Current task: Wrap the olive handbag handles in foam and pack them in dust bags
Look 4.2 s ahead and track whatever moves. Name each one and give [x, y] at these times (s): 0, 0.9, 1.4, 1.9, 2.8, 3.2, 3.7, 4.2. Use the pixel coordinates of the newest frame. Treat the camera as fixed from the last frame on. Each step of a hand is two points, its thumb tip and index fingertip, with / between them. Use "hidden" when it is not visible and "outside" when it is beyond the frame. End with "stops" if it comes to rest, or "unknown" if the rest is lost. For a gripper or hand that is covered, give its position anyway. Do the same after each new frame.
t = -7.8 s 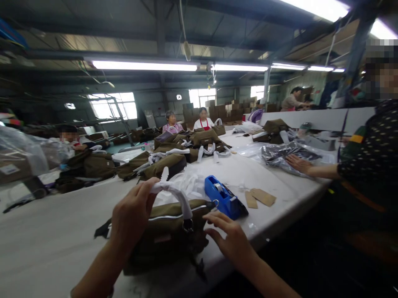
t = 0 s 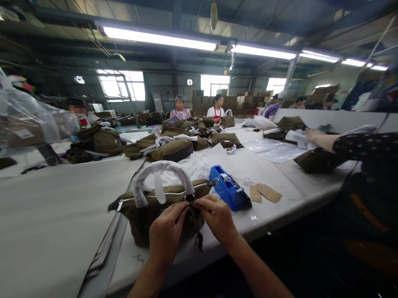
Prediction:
leopard-print bag charm: [194, 219] [193, 219] [201, 214] [200, 224] [195, 225] stops
left hand: [185, 209]/[188, 204] [182, 208]/[177, 201] unknown
right hand: [197, 206]/[192, 204] [206, 214]/[203, 213] [218, 207]/[214, 205] [207, 208]/[204, 203] [199, 215]/[199, 215] [198, 216]/[198, 215] [196, 214]/[195, 214] [195, 224]/[199, 217]

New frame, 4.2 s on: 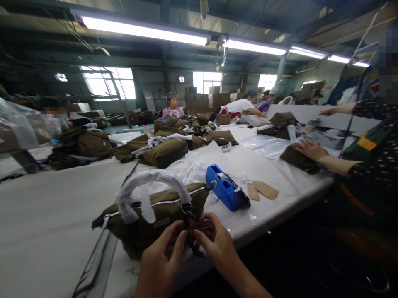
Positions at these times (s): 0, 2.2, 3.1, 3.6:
leopard-print bag charm: [193, 231] [182, 231] [184, 228] [177, 241]
white foam sheet: hidden [273, 260] [220, 262] [218, 273]
left hand: [184, 236]/[183, 225] [189, 225]/[188, 222] [192, 229]/[188, 220] [188, 233]/[186, 237]
right hand: [194, 232]/[198, 224] [251, 230]/[246, 227] [245, 238]/[225, 231] [224, 245]/[216, 237]

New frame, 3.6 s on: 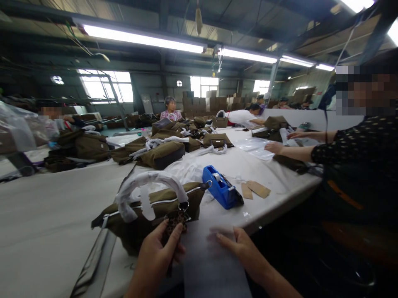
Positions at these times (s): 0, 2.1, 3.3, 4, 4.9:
leopard-print bag charm: [174, 233] [187, 227] hidden hidden hidden
white foam sheet: [211, 261] [193, 246] [181, 238] [179, 239] [174, 250]
left hand: [185, 225]/[183, 230] [183, 229]/[182, 223] [175, 229]/[179, 214] [175, 226]/[168, 216] [165, 224]/[167, 221]
right hand: [217, 235]/[210, 230] [187, 222]/[184, 214] [183, 220]/[187, 229] [182, 218]/[186, 231] [184, 215]/[188, 229]

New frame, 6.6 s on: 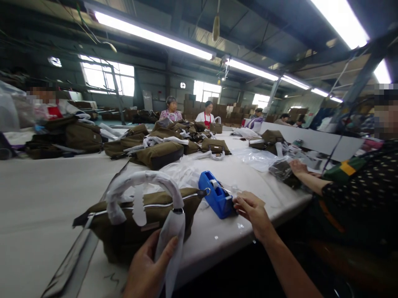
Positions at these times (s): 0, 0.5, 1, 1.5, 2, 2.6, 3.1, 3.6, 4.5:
white foam sheet: [170, 247] [171, 247] [172, 250] [170, 256] [172, 252] [170, 252] [170, 226] [172, 243] [176, 250]
piece of clear tape: [231, 195] [231, 211] [222, 227] [179, 225] [174, 223] hidden hidden hidden hidden
right hand: [237, 197]/[234, 200] [232, 209]/[229, 213] [225, 231]/[220, 229] [178, 225]/[182, 237] [176, 222]/[187, 234] [189, 226]/[187, 216] [180, 223]/[185, 215] [183, 237]/[180, 241] outside/[171, 287]

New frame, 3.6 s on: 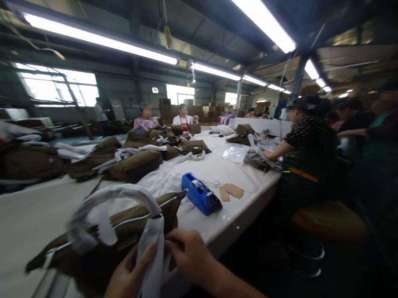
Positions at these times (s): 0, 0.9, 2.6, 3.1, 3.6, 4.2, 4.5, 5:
white foam sheet: [152, 257] [157, 263] [153, 280] hidden hidden [148, 280] [145, 279] [148, 282]
piece of clear tape: hidden hidden hidden [206, 187] [211, 205] [208, 207] [197, 230] [147, 292]
left hand: [154, 242]/[155, 243] [148, 248]/[153, 234] [153, 297]/[151, 285] unknown
right hand: [163, 247]/[161, 253] outside [207, 189]/[208, 189] [208, 189]/[208, 190] [209, 204]/[211, 205] [208, 207]/[211, 208] [198, 229]/[199, 230] [144, 292]/outside

